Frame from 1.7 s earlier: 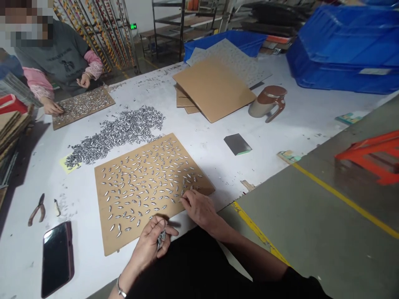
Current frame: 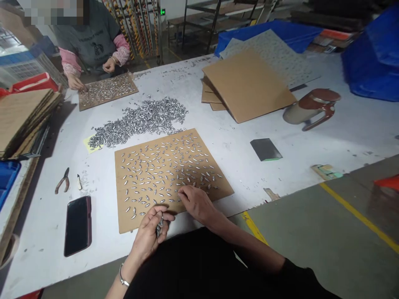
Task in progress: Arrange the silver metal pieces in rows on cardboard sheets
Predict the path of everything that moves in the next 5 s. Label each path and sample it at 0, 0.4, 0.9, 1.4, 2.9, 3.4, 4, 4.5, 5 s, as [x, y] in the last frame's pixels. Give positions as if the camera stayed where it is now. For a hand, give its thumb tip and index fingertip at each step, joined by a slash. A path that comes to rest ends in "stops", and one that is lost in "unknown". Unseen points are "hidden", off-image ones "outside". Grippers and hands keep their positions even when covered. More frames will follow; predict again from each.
handful of silver metal pieces: [160, 226] [166, 221] [159, 215] [154, 209] [154, 200] [148, 198] [153, 204] [152, 205] [153, 202]
left hand: [163, 210]/[166, 211] [168, 215]/[166, 223] [170, 210]/[167, 213] [157, 194]/[158, 194] [161, 194]/[160, 195] [159, 192]/[156, 193] [158, 193]/[156, 193] [156, 189]/[156, 194] [157, 189]/[157, 189]
right hand: [180, 194]/[179, 198] [179, 199]/[179, 202] [174, 210]/[174, 213] [170, 172]/[169, 175] [168, 171]/[170, 174] [163, 190]/[162, 191] [171, 151]/[171, 155] [168, 152]/[169, 155] [164, 163]/[166, 167]

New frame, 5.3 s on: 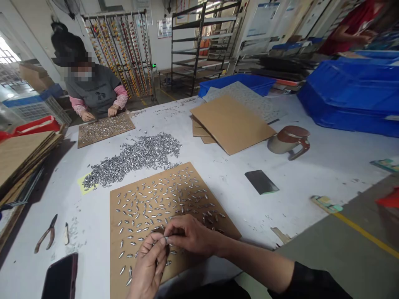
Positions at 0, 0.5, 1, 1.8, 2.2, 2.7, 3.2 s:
handful of silver metal pieces: [160, 252] [160, 253] [159, 258] [156, 252] [155, 248] [151, 249] [159, 243]
left hand: [164, 237]/[162, 241] [166, 242]/[164, 243] [165, 238]/[164, 232] [162, 234]/[159, 237] [159, 228]/[158, 224] [156, 228]/[156, 224] [168, 238]/[168, 228]
right hand: [165, 242]/[167, 243] [173, 240]/[171, 242] [181, 182]/[180, 186] [167, 212]/[169, 215] [168, 179]/[168, 184] [164, 185]/[164, 188] [168, 241]/[166, 245]

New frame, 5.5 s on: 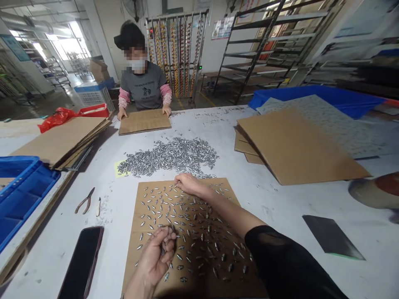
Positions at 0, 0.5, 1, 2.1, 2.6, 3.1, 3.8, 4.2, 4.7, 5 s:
handful of silver metal pieces: [164, 247] [168, 251] [166, 254] [164, 253] [177, 268] [180, 258] [169, 256] stops
left hand: [170, 228]/[169, 232] [162, 221]/[172, 225] [169, 228]/[172, 233] [168, 232]/[169, 232] [174, 231]/[181, 237] [181, 238]/[180, 243] [174, 238]/[173, 241] stops
right hand: [179, 184]/[176, 186] [171, 244]/[169, 247] [177, 219]/[178, 223] [175, 192]/[176, 196] [179, 266]/[179, 270] [185, 252]/[182, 251] [184, 200]/[182, 204] [179, 196]/[178, 201] [186, 202]/[188, 206] [185, 200]/[187, 205]

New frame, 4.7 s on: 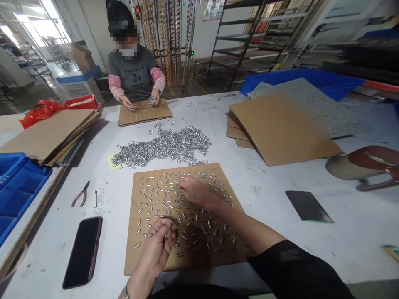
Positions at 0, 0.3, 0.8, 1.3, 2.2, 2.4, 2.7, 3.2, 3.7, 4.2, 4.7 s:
handful of silver metal pieces: hidden hidden hidden hidden hidden hidden hidden [185, 152] [178, 155] [157, 151] [138, 172]
left hand: [171, 223]/[170, 225] [171, 224]/[170, 226] [171, 223]/[170, 226] [170, 223]/[170, 226] [154, 221]/[159, 220] [140, 224]/[142, 222] [130, 225]/[131, 224] [126, 223]/[125, 221] [123, 196]/[122, 194] [157, 144]/[164, 145] [139, 163]/[140, 160]
right hand: [181, 188]/[183, 192] [180, 187]/[182, 191] [176, 193]/[179, 195] [174, 189]/[176, 192] [166, 195]/[167, 198] [165, 194]/[165, 197] [166, 198]/[165, 201] [173, 159]/[181, 151] [176, 156]/[175, 152] [160, 150]/[158, 149] [141, 164]/[136, 166]

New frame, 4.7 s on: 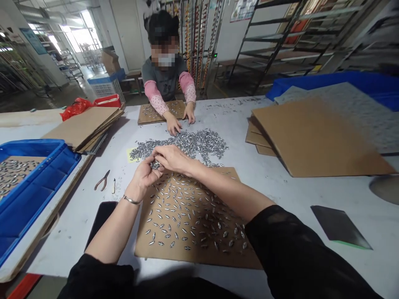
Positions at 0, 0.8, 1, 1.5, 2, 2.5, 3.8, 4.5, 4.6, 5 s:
handful of silver metal pieces: [155, 164] [143, 195] [145, 196] [148, 194] [147, 199] stops
left hand: [156, 156]/[157, 154] [146, 184]/[145, 187] [149, 186]/[150, 185] [155, 191]/[154, 192] [150, 187]/[152, 193] [150, 188]/[151, 193] [152, 190]/[153, 190] [152, 190]/[153, 188] [151, 189]/[152, 189] [152, 189]/[155, 189]
right hand: [158, 157]/[153, 158] [171, 167]/[170, 170] [169, 173]/[170, 175] [159, 189]/[157, 192] [167, 169]/[168, 172] [167, 167]/[167, 169] [169, 170]/[170, 173] [182, 171]/[181, 174] [181, 170]/[181, 173] [176, 171]/[176, 173]

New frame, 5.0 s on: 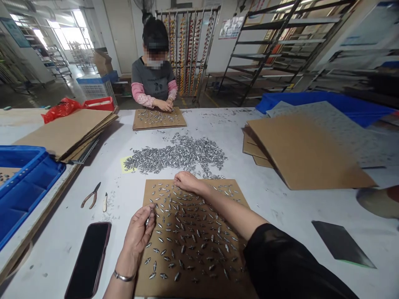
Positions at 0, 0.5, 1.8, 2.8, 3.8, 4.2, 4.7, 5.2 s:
handful of silver metal pieces: [148, 219] [147, 219] [140, 217] [132, 217] [136, 217] [135, 217] [133, 216] [149, 225]
left hand: [153, 209]/[155, 207] [151, 208]/[151, 207] [143, 208]/[140, 207] [133, 207]/[131, 205] [144, 208]/[143, 210] [145, 208]/[143, 210] [134, 208]/[134, 205] [148, 213]/[153, 207]
right hand: [176, 183]/[176, 186] [173, 185]/[177, 189] [157, 194]/[157, 197] [156, 189]/[159, 192] [147, 212]/[146, 212] [149, 208]/[150, 211] [154, 206]/[157, 209] [163, 216]/[161, 215]

